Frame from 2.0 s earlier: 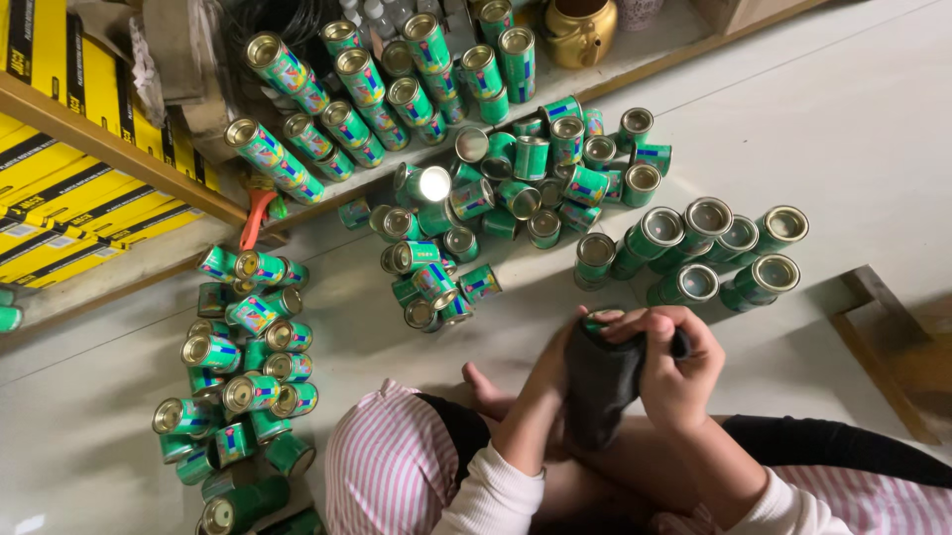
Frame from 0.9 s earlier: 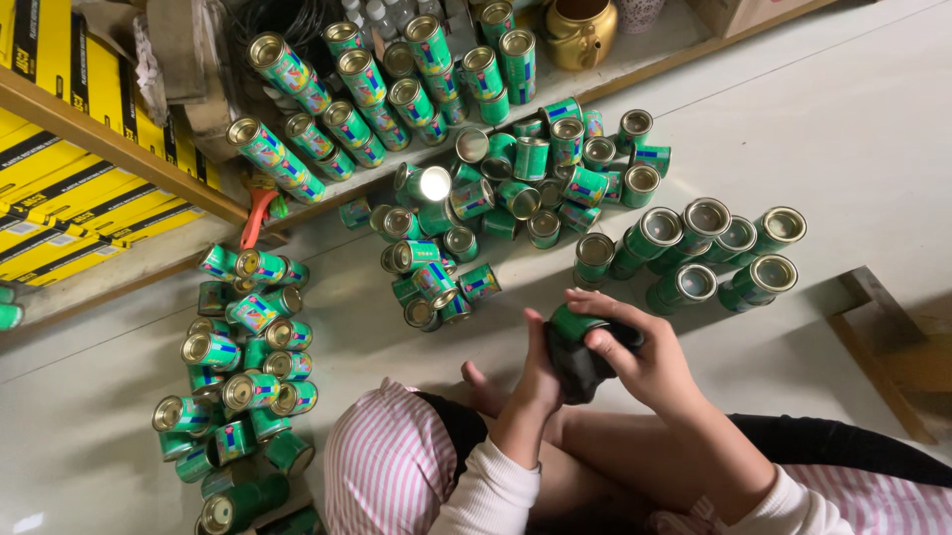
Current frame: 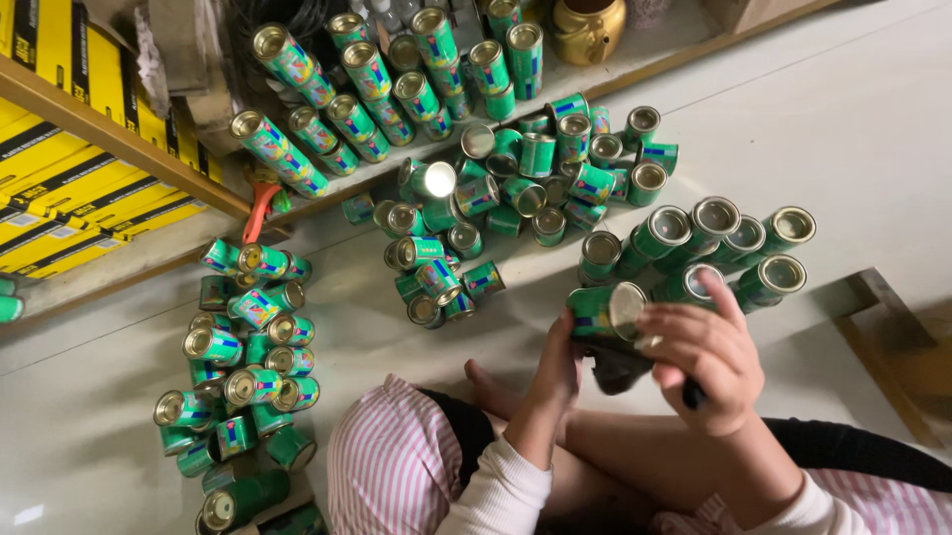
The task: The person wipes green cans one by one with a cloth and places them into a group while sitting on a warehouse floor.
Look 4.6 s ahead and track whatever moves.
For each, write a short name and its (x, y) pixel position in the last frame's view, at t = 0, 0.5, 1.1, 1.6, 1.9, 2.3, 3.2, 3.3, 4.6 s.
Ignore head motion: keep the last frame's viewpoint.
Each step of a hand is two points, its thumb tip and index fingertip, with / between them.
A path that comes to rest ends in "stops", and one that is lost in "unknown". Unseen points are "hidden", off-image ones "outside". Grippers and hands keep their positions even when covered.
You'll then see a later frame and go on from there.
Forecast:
grey and yellow-green cloth: (622, 366) (631, 364) (632, 366) (620, 373) (592, 377) (585, 388) (580, 370) (577, 367) (606, 326)
green tin can: (605, 312) (574, 319) (613, 339) (614, 328) (592, 320) (603, 316) (640, 288) stops
green tin can: (482, 279) (482, 279) (482, 279) (482, 279) (482, 279) (482, 279) (482, 279) (482, 279) (581, 340)
left hand: (566, 311)/(595, 303) (535, 306)/(582, 289) (595, 341)/(609, 312) (620, 335)/(595, 308) (588, 312)/(568, 310) (612, 338)/(595, 293) (548, 292)/(546, 283) (519, 288)/(516, 265) (604, 343)/(587, 328)
right hand: (654, 378)/(641, 350) (641, 415)/(642, 369) (674, 308)/(631, 287) (647, 309)/(608, 338) (616, 321)/(588, 345) (589, 361)/(601, 341) (589, 336)/(609, 325) (583, 333)/(600, 327) (594, 337)/(607, 281)

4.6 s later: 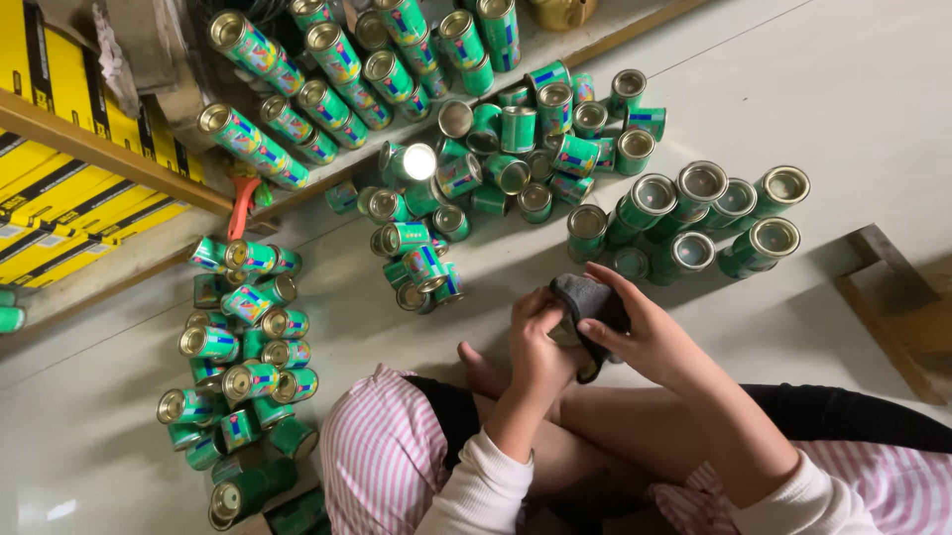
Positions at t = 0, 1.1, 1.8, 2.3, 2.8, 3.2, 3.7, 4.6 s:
grey and yellow-green cloth: (591, 312) (601, 314) (637, 316) (596, 316) (621, 302) (593, 327) (625, 295) (641, 311)
green tin can: (567, 327) (588, 323) (611, 327) (577, 304) (616, 332) (578, 323) (606, 323) (620, 329)
left hand: (591, 329)/(573, 315) (594, 313)/(598, 291) (639, 362)/(607, 296) (602, 327)/(566, 265) (608, 333)/(618, 310) (555, 302)/(547, 275) (594, 313)/(592, 295) (642, 337)/(612, 297)
right hand: (578, 324)/(590, 265) (621, 288)/(598, 283) (658, 270)/(629, 282) (613, 310)/(612, 261) (659, 276)/(634, 246) (605, 299)/(600, 272) (658, 289)/(638, 300) (661, 285)/(640, 297)

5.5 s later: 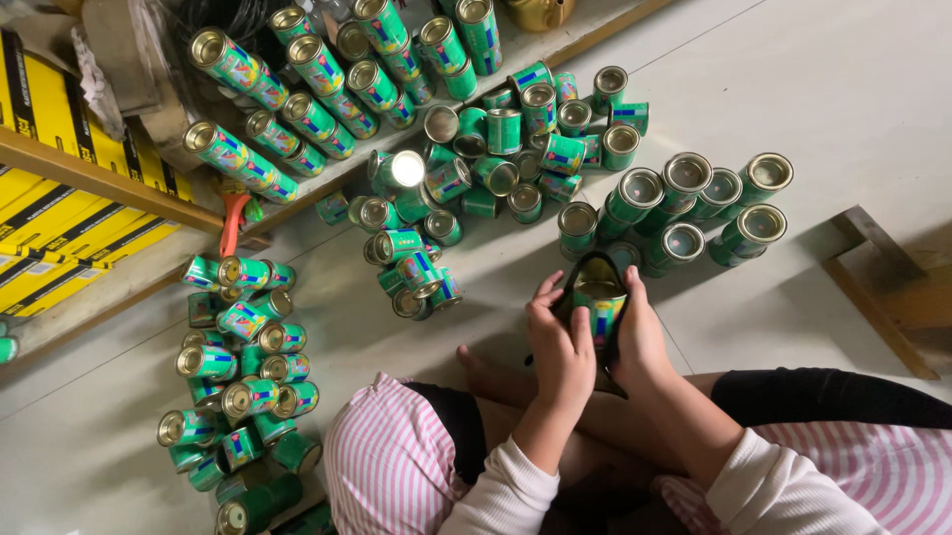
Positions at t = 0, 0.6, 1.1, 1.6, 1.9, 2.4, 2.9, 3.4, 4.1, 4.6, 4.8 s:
grey and yellow-green cloth: (602, 282) (628, 298) (603, 359) (608, 344) (565, 285) (566, 305) (617, 306) (584, 297) (620, 276) (618, 365) (615, 364)
green tin can: (598, 312) (607, 316) (600, 306) (573, 303) (555, 302) (554, 310) (561, 306) (566, 315) (610, 329) (604, 316) (610, 314)
left hand: (579, 308)/(563, 294) (611, 315)/(587, 292) (629, 344)/(592, 258) (614, 332)/(568, 262) (595, 313)/(551, 272) (582, 332)/(551, 280) (583, 321)/(553, 277) (576, 313)/(562, 299) (648, 346)/(608, 299) (630, 354)/(585, 295) (639, 351)/(587, 275)
right hand: (620, 252)/(590, 282) (650, 266)/(632, 282) (628, 262)/(610, 306) (613, 271)/(604, 273) (580, 303)/(569, 265) (576, 333)/(552, 303) (635, 287)/(617, 261) (572, 326)/(590, 272) (650, 264)/(626, 240) (599, 356)/(605, 287) (608, 335)/(604, 288)

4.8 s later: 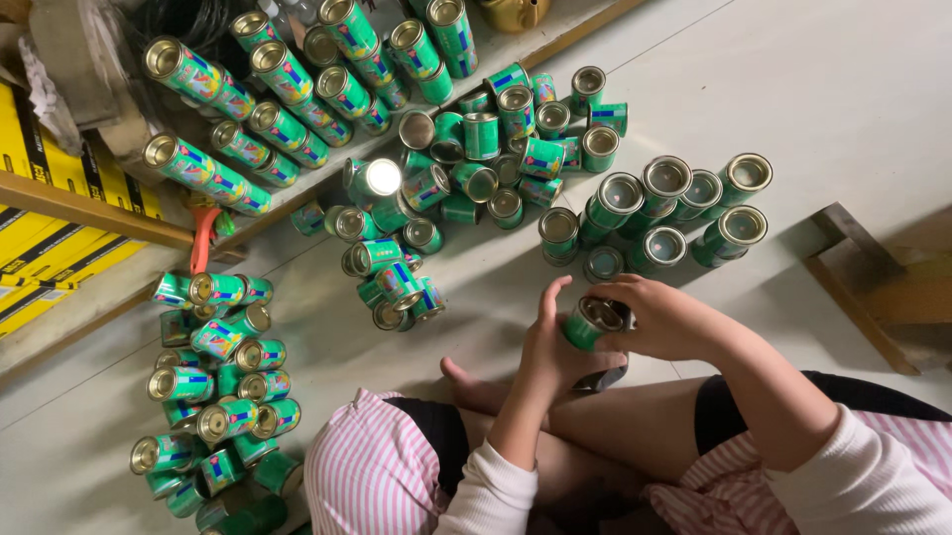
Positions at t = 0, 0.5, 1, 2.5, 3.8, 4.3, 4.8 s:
grey and yellow-green cloth: (601, 373) (593, 350) (587, 350) (550, 327) (540, 318) (540, 323) (580, 285)
green tin can: (593, 322) (613, 261) stops
green tin can: (399, 285) (399, 285) (399, 285) (413, 283) (561, 297) (566, 303) (552, 309)
left hand: (624, 360)/(570, 282) (564, 343)/(557, 299) (559, 337)/(551, 304) (451, 276)/(405, 237) (578, 416)/(560, 365) (547, 351)/(520, 345) (567, 334)/(522, 279)
right hand: (593, 344)/(587, 294) (620, 287)/(631, 239) (605, 275)/(620, 235) (557, 290)/(562, 284) (605, 246)/(542, 268) (619, 252)/(548, 273) (600, 324)/(572, 353)

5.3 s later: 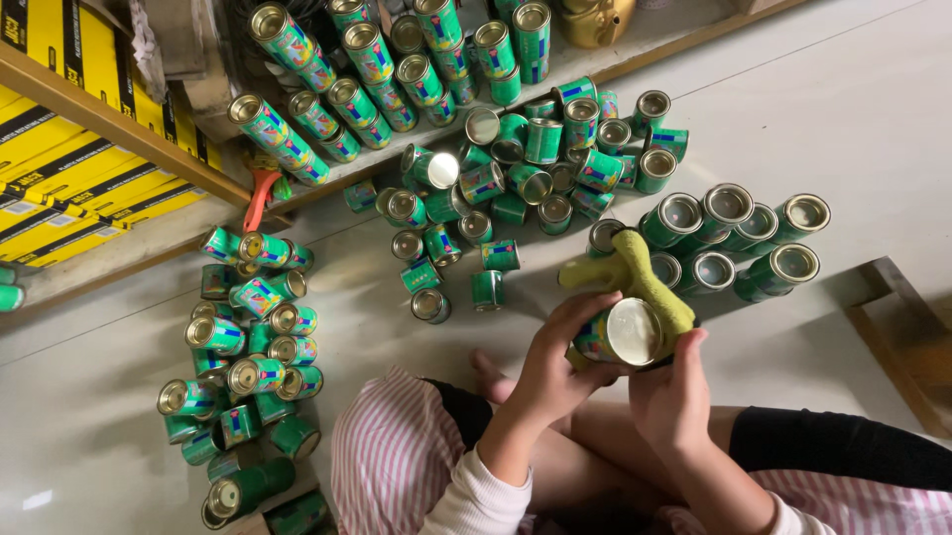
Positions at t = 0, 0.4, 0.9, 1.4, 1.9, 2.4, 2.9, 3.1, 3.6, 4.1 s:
grey and yellow-green cloth: (640, 285) (631, 322) (635, 317) (636, 332) (631, 348) (677, 321) (588, 345) (592, 361) (648, 332) (652, 324)
green tin can: (617, 331) (581, 321) (571, 320) (572, 328) (576, 349) (559, 328) (538, 304) (551, 297) (620, 347) (625, 352)
left hand: (632, 369)/(616, 298) (608, 348)/(583, 287) (601, 357)/(573, 285) (595, 371)/(562, 282) (576, 395)/(573, 322) (530, 360)/(546, 294) (519, 328)/(531, 276) (550, 325)/(526, 265) (632, 389)/(621, 314) (617, 357)/(635, 308)
right hand: (702, 329)/(651, 290) (676, 364)/(664, 303) (674, 359)/(628, 346) (663, 355)/(641, 352) (642, 389)/(631, 339) (765, 313)/(710, 284) (591, 411)/(566, 371) (590, 415)/(559, 396) (680, 309)/(651, 314) (693, 297)/(659, 310)

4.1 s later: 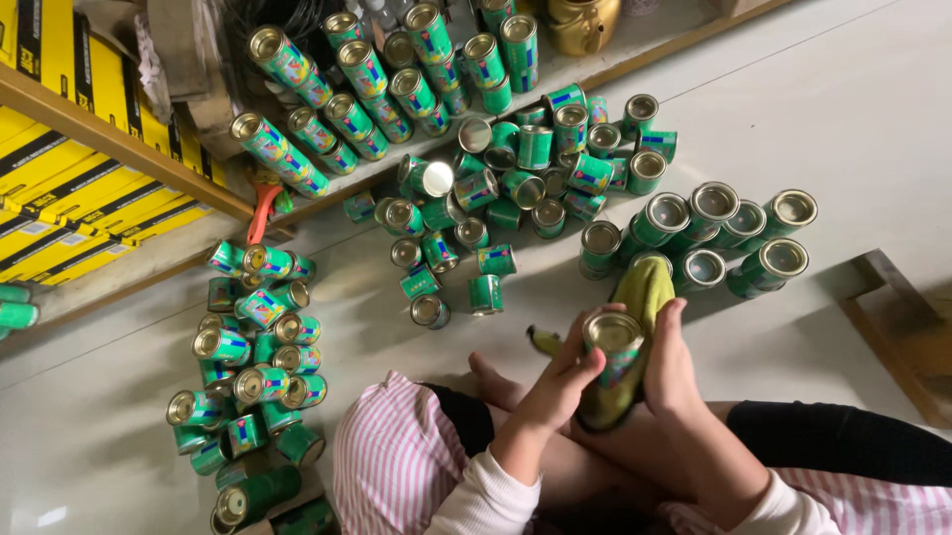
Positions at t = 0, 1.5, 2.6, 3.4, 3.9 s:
grey and yellow-green cloth: (640, 320) (618, 329) (611, 369) (643, 355) (587, 320)
green tin can: (613, 346) (578, 345) (592, 349) (608, 341) (570, 324)
left hand: (603, 351)/(622, 304) (607, 350)/(567, 289) (619, 375)/(608, 306) (651, 380)/(601, 300) (589, 349)/(574, 279)
right hand: (675, 290)/(648, 306) (640, 325)/(615, 305) (624, 317)/(590, 281) (691, 291)/(662, 308) (587, 337)/(583, 319)

